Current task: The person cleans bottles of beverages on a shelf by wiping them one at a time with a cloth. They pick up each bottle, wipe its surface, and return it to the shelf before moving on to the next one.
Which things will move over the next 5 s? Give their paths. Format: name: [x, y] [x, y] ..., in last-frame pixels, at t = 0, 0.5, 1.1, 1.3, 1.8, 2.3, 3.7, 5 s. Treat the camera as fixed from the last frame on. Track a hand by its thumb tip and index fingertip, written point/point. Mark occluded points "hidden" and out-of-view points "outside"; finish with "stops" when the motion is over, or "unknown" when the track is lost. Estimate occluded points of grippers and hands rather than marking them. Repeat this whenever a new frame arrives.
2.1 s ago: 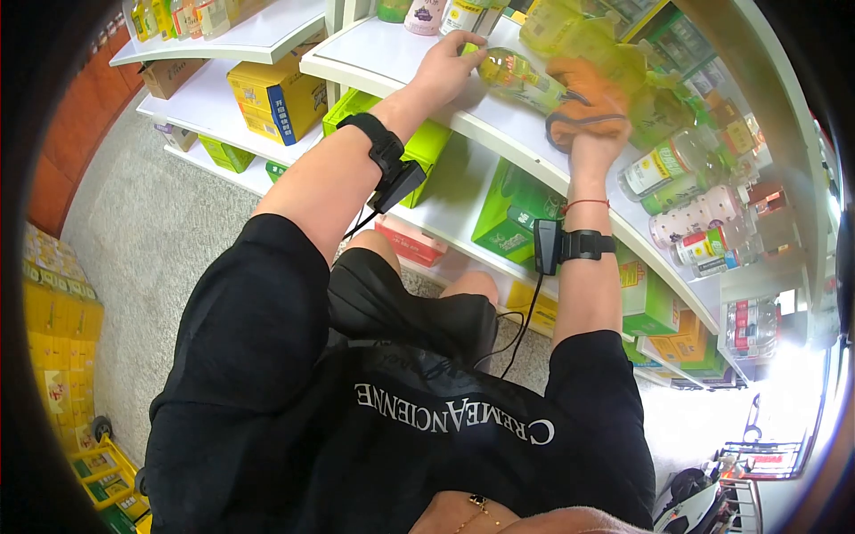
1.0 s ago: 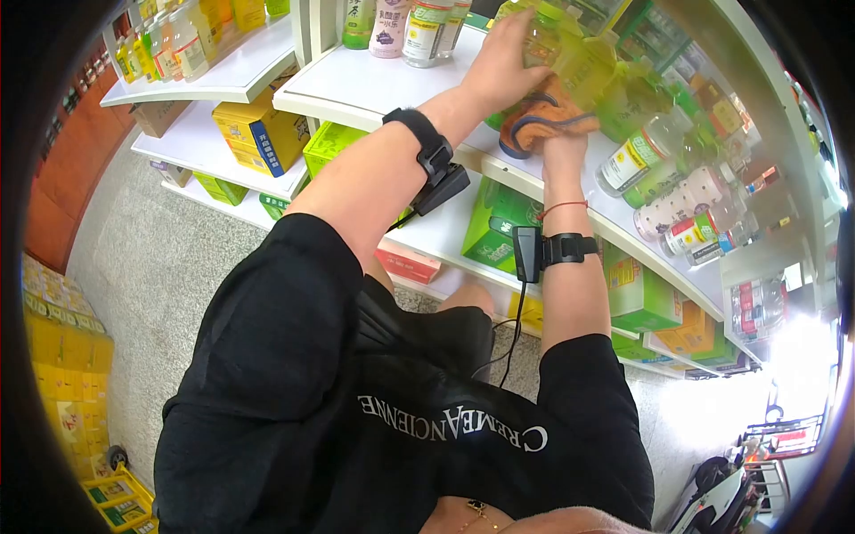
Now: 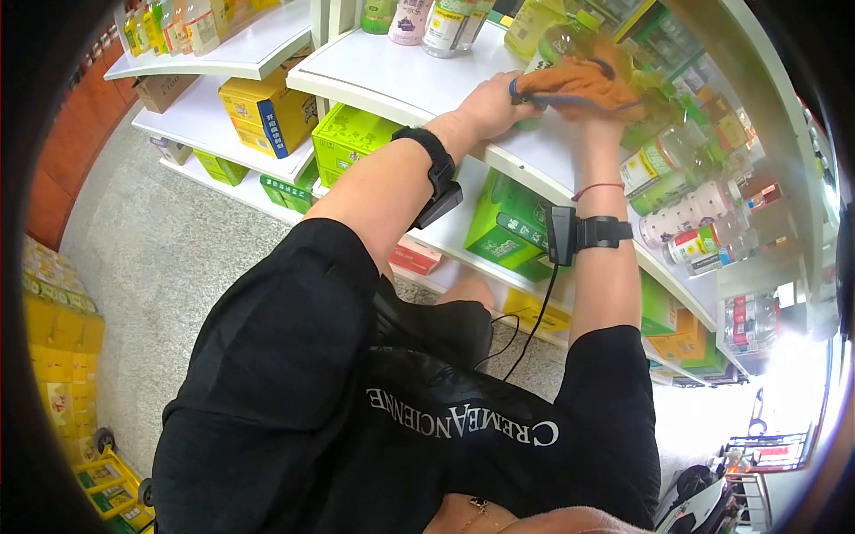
green tea bottle: [556, 56] [554, 62] [552, 73] [554, 72] [545, 77] [555, 72] [547, 79] [554, 74]
orange cleaning cloth: [577, 88] [573, 105] [564, 128] [562, 131] [601, 83] [561, 138] [612, 73] [568, 129]
right hand: [584, 79]/[597, 65] [589, 93]/[587, 84] [560, 112]/[565, 105] [555, 116]/[560, 108] [615, 67]/[627, 63] [558, 118]/[561, 114] [624, 61]/[628, 49] [581, 107]/[578, 103]

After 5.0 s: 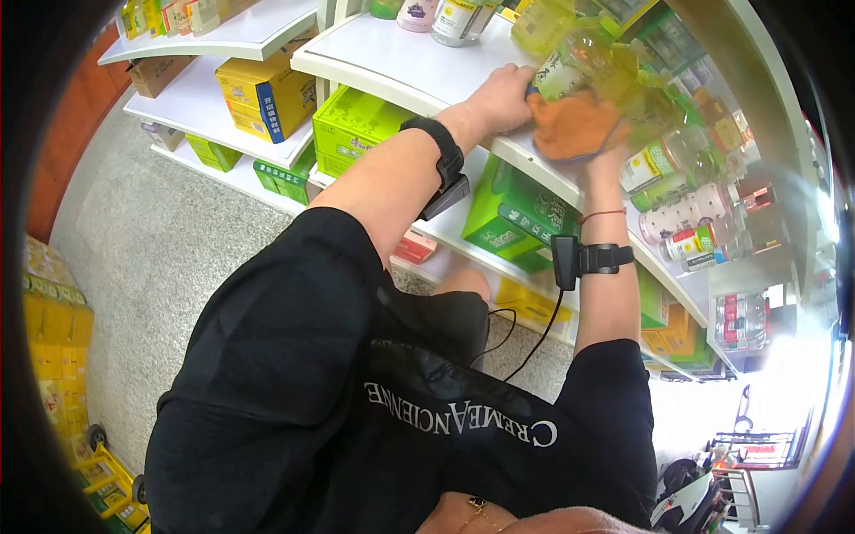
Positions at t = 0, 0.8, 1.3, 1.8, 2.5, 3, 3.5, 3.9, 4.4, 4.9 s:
green tea bottle: [566, 69] [552, 85] [569, 71] [568, 67] [565, 61] [572, 71] [583, 76] [623, 60] [637, 117] [633, 118]
orange cleaning cloth: [577, 124] [588, 102] [588, 104] [573, 113] [587, 103] [564, 133] [565, 132] [569, 133] [575, 144] [566, 147]
left hand: [544, 110]/[537, 75] [548, 119]/[544, 86] [546, 114]/[547, 84] [555, 120]/[556, 90] [541, 113]/[539, 86] [547, 90]/[543, 75] [598, 81]/[578, 53] [643, 61]/[621, 30] [652, 119]/[637, 86] [647, 123]/[628, 88]
right hand: [592, 104]/[589, 99] [630, 99]/[620, 85] [597, 94]/[610, 89] [595, 109]/[607, 103] [611, 95]/[617, 80] [586, 128]/[589, 118] [581, 130]/[585, 118] [583, 133]/[585, 124] [587, 134]/[594, 122] [571, 130]/[582, 121]

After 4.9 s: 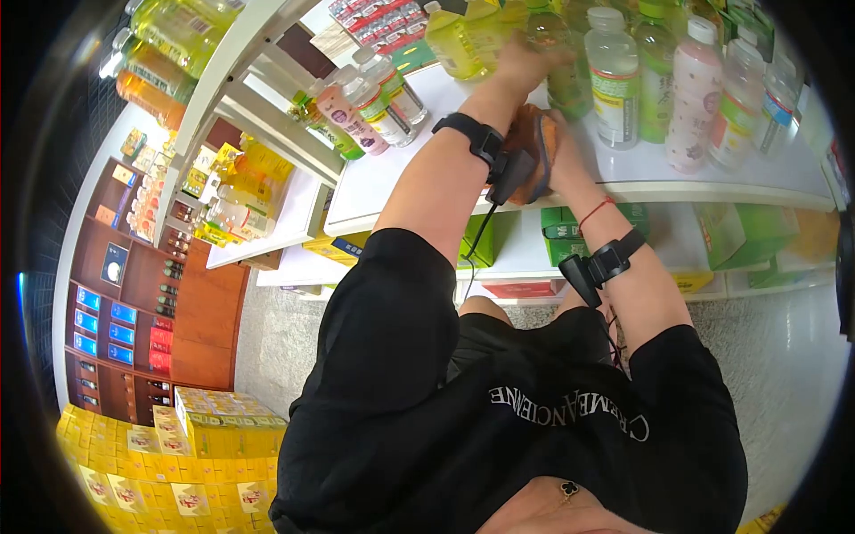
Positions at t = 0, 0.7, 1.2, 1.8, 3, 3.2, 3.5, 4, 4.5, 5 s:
green tea bottle: [561, 67] [562, 112] stops
orange cleaning cloth: [532, 155] [516, 146] [511, 145] [519, 144] [483, 149] [482, 147] [458, 90] [494, 144] stops
clear bottle with green and yellow label: [375, 109] [370, 102] [373, 102] [427, 116] [425, 112] [425, 113] [423, 118] [427, 113] stops
left hand: [573, 57]/[538, 39] [397, 110]/[360, 106] [402, 108]/[370, 117] [453, 141]/[422, 127] [451, 160]/[442, 123] [448, 158]/[441, 121] [453, 163]/[443, 128] [454, 164]/[442, 122] [461, 159]/[449, 135] [446, 158]/[450, 132]
right hand: [522, 137]/[525, 118] [526, 122]/[516, 116] [507, 139]/[513, 127] [519, 140]/[524, 115] [478, 140]/[475, 111] [477, 137]/[476, 110] [480, 76]/[469, 78] [493, 135]/[496, 114] [486, 115]/[477, 104] [496, 132]/[505, 122]

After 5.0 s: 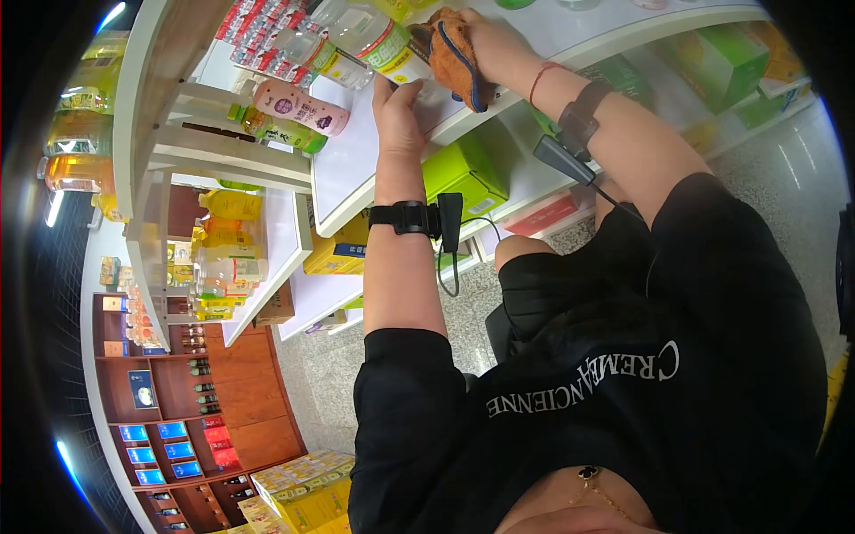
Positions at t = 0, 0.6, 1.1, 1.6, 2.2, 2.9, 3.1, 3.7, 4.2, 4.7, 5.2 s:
orange cleaning cloth: [457, 59] [448, 46] [455, 56] [452, 48] [452, 56] [390, 23] [442, 42] [426, 29] [421, 35] [431, 29] [400, 24]
left hand: [415, 82]/[408, 57] [432, 72]/[409, 55] [427, 73]/[413, 58] [433, 69]/[409, 57] [422, 69]/[407, 56] [429, 68]/[406, 52] [425, 74]/[412, 52] [424, 71]/[417, 51] [430, 79]/[413, 53] [430, 80]/[415, 58] [437, 75]/[411, 54]
right hand: [454, 42]/[458, 31] [429, 24]/[416, 3] [443, 42]/[432, 21] [425, 37]/[403, 13] [444, 40]/[432, 20] outside [432, 17]/[423, 6] [402, 9]/outside [414, 29]/[404, 5] [420, 29]/[416, 10] [392, 8]/outside

